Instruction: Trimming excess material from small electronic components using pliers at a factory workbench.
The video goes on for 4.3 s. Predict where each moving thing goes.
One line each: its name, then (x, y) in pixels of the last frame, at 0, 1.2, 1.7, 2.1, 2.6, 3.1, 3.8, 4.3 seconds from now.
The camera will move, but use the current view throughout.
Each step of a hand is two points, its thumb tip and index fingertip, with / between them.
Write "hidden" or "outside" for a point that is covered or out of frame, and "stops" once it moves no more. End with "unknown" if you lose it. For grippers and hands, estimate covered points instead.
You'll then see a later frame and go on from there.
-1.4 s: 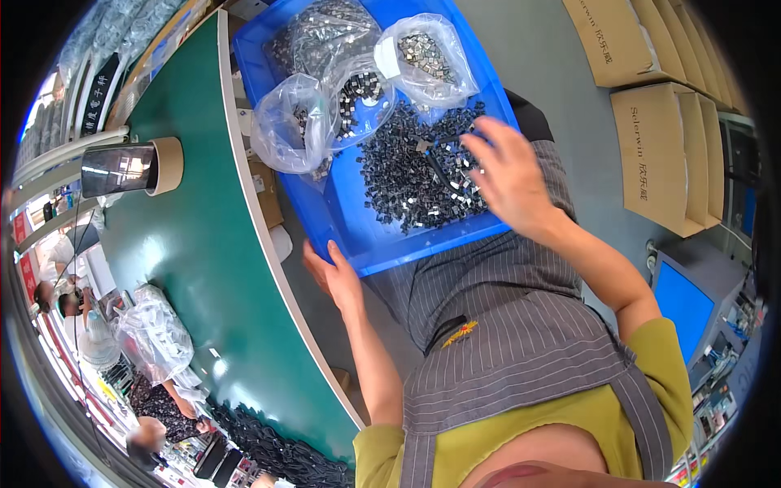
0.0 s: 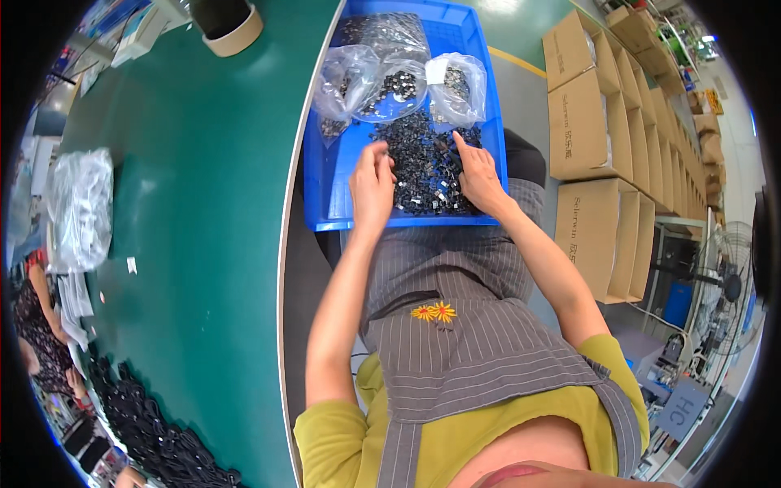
black-handled cutting pliers: hidden (457, 190) (445, 205) (450, 202) (450, 199) (453, 205) (452, 201) (455, 199)
left hand: (385, 154)/(386, 144) (425, 192)/(423, 175) (424, 201)/(423, 171) (429, 200)/(432, 169) (430, 201)/(431, 172) (433, 203)/(435, 176) (437, 197)/(442, 175) (437, 197)/(443, 176)
right hand: (470, 171)/(457, 133) (456, 200)/(453, 189) (441, 221)/(430, 192) (445, 222)/(433, 187) (449, 219)/(437, 185) (452, 222)/(443, 194) (453, 218)/(446, 194) (455, 217)/(449, 194)

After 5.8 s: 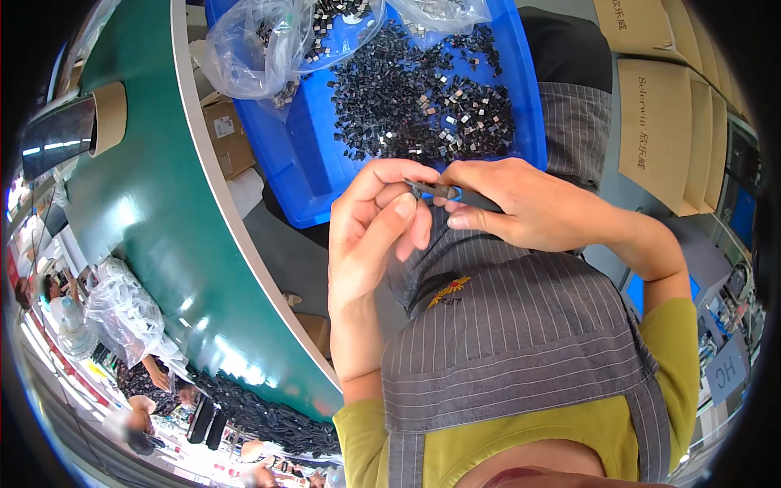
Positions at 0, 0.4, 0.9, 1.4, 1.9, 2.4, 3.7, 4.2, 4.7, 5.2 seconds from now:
black-handled cutting pliers: (447, 192) (448, 205) (429, 182) (446, 214) (447, 217) (443, 202) (474, 230) (478, 239) (474, 235) (480, 229)
small black and silver connector: (415, 193) (414, 206) (403, 180) (406, 213) (412, 213) (415, 196) (438, 227) (448, 244) (449, 236) (450, 228)
left hand: (407, 193)/(426, 167) (394, 216)/(431, 188) (404, 181)/(412, 155) (393, 213)/(388, 196) (399, 214)/(390, 203) (407, 193)/(403, 193) (440, 222)/(426, 223) (457, 251)/(441, 237) (449, 235)/(442, 236) (458, 226)/(444, 223)
right hand: (453, 219)/(456, 192) (459, 236)/(456, 209) (445, 206)/(454, 187) (462, 238)/(456, 215) (462, 246)/(452, 220) (457, 236)/(459, 214) (484, 255)/(482, 228) (491, 265)/(480, 236) (488, 267)/(491, 236) (489, 265)/(491, 236)

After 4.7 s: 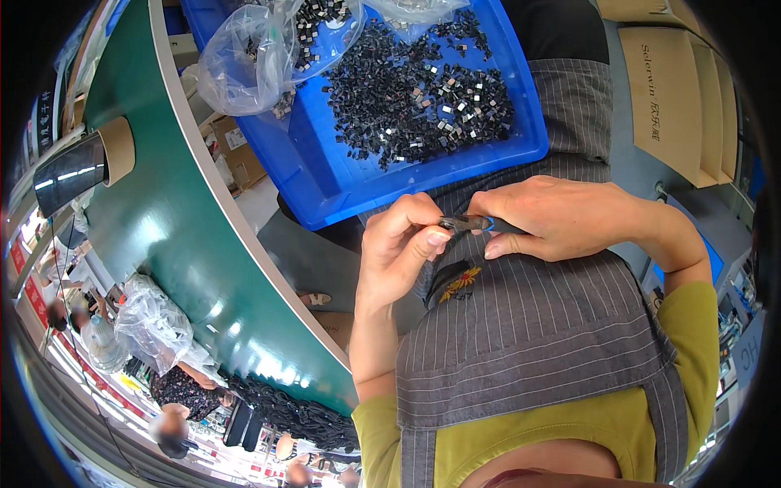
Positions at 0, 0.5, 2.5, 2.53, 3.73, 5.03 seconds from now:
black-handled cutting pliers: (476, 223) (479, 218) (481, 196) (481, 196) (490, 216) (488, 189)
small black and silver connector: (447, 227) (447, 219) (437, 218) (438, 218) (443, 218) (440, 197)
left hand: (446, 226)/(440, 228) (457, 216)/(440, 214) (444, 227)/(420, 194) (444, 226)/(420, 194) (422, 224)/(439, 195) (436, 201)/(424, 160)
right hand: (491, 255)/(495, 223) (489, 253)/(493, 223) (516, 180)/(473, 151) (516, 180)/(475, 152) (494, 239)/(483, 214) (489, 219)/(480, 205)

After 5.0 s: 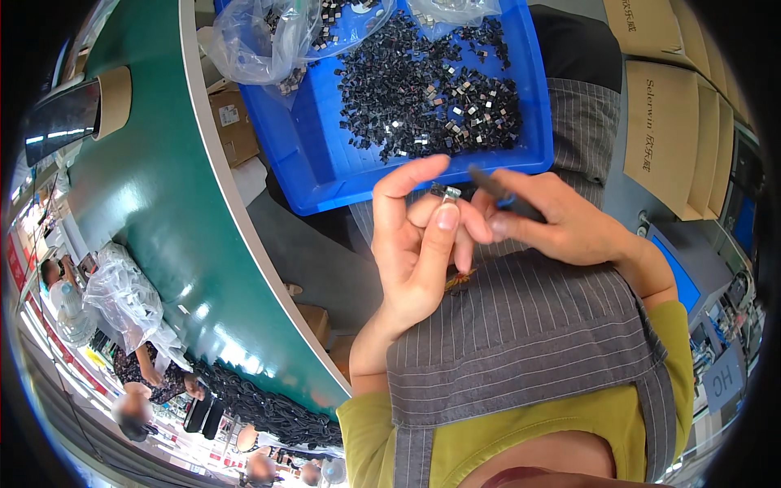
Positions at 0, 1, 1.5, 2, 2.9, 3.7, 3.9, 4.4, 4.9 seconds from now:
black-handled cutting pliers: (498, 194) (643, 117) (532, 108) (504, 117) (480, 180) (487, 171) (487, 167) (485, 155) (495, 171)
small black and silver connector: hidden hidden hidden hidden (455, 187) (463, 177) (464, 171) (464, 153) (473, 171)
left hand: (449, 198)/(438, 156) (376, 7)/(369, 2) (351, 28)/(342, 25) (364, 30)/(353, 22) (449, 196)/(432, 173) (460, 183)/(452, 164) (463, 180)/(452, 156) (452, 152)/(445, 128) (468, 180)/(478, 152)
right hand: (496, 223)/(487, 208) (605, 157)/(582, 143) (506, 141)/(490, 132) (479, 146)/(469, 134) (486, 196)/(459, 158) (490, 191)/(463, 147) (488, 190)/(467, 146) (483, 178)/(481, 145) (491, 188)/(490, 164)

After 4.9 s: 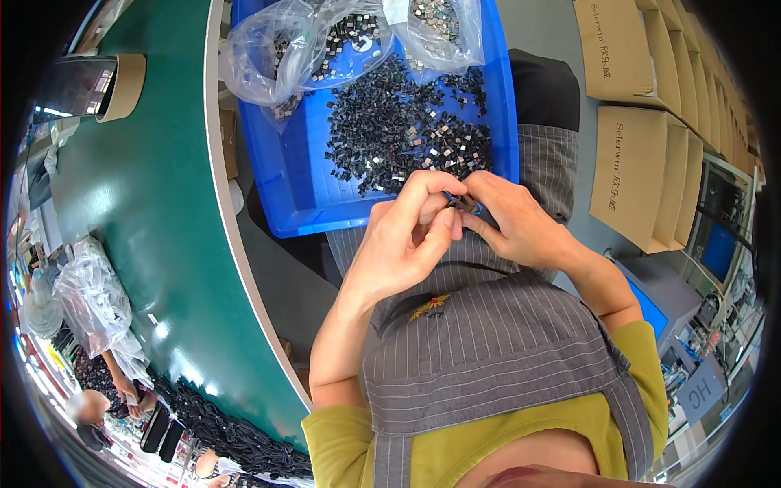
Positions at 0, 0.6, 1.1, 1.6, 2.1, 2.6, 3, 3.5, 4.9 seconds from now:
black-handled cutting pliers: (469, 205) (455, 207) (445, 233) (446, 227) (449, 226) (454, 223) (460, 231) (462, 231) (458, 223)
small black and silver connector: (450, 203) (433, 203) (413, 229) (421, 219) (426, 217) (432, 220) (437, 229) (443, 229) (445, 222)
left hand: (445, 210)/(456, 185) (435, 207)/(440, 177) (402, 227)/(396, 215) (413, 215)/(403, 207) (418, 216)/(409, 207) (421, 216)/(424, 213) (431, 227)/(428, 224) (436, 228)/(432, 224) (432, 214)/(440, 196)
right hand: (464, 220)/(465, 198) (450, 228)/(451, 214) (444, 256)/(441, 232) (447, 247)/(444, 228) (450, 252)/(452, 230) (454, 254)/(460, 234) (471, 257)/(462, 226) (471, 262)/(464, 231) (453, 247)/(447, 222)

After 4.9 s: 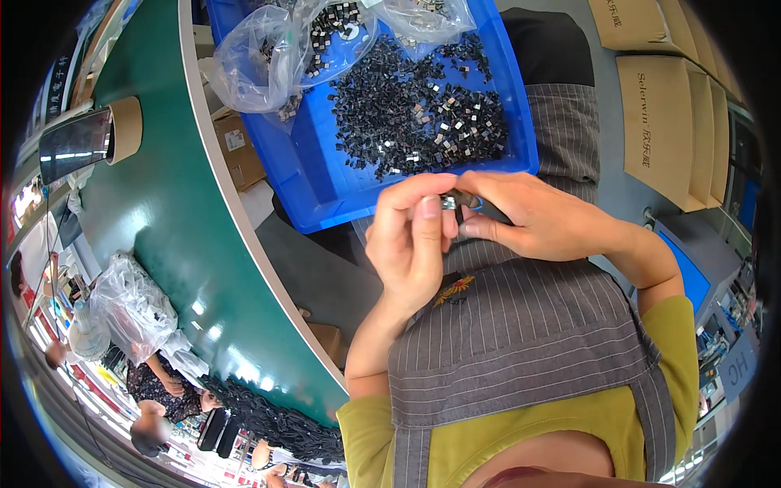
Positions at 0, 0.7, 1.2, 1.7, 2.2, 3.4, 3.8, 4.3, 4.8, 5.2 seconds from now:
black-handled cutting pliers: (467, 200) (461, 175) (454, 110) (453, 140) (455, 151) (447, 165) (437, 117) (456, 178) (459, 196) (467, 196)
small black and silver connector: (448, 203) (414, 183) hidden hidden hidden hidden (405, 170) (394, 194) (408, 213) (412, 217)
black smartphone: (76, 143) (76, 143) (76, 143) (76, 147) (74, 149) (111, 143) (101, 152) stops
brown tape roll: (124, 129) (124, 129) (124, 129) (137, 120) (138, 124) (170, 129) stops
left hand: (432, 196)/(440, 175) (406, 192)/(410, 156) (321, 136)/(291, 110) (99, 96)/(68, 185) (90, 106)/(73, 184) (134, 155)/(124, 150) (402, 177)/(396, 137) (384, 203)/(386, 172) (398, 225)/(397, 192) (397, 222)/(405, 193)
right hand: (464, 227)/(457, 201) (484, 171)/(462, 147) (440, 138)/(444, 137) (441, 160)/(446, 157) (442, 170)/(449, 167) (436, 189)/(441, 184) (412, 153)/(409, 150) (469, 190)/(442, 159) (493, 181)/(440, 148) (501, 183)/(449, 148)

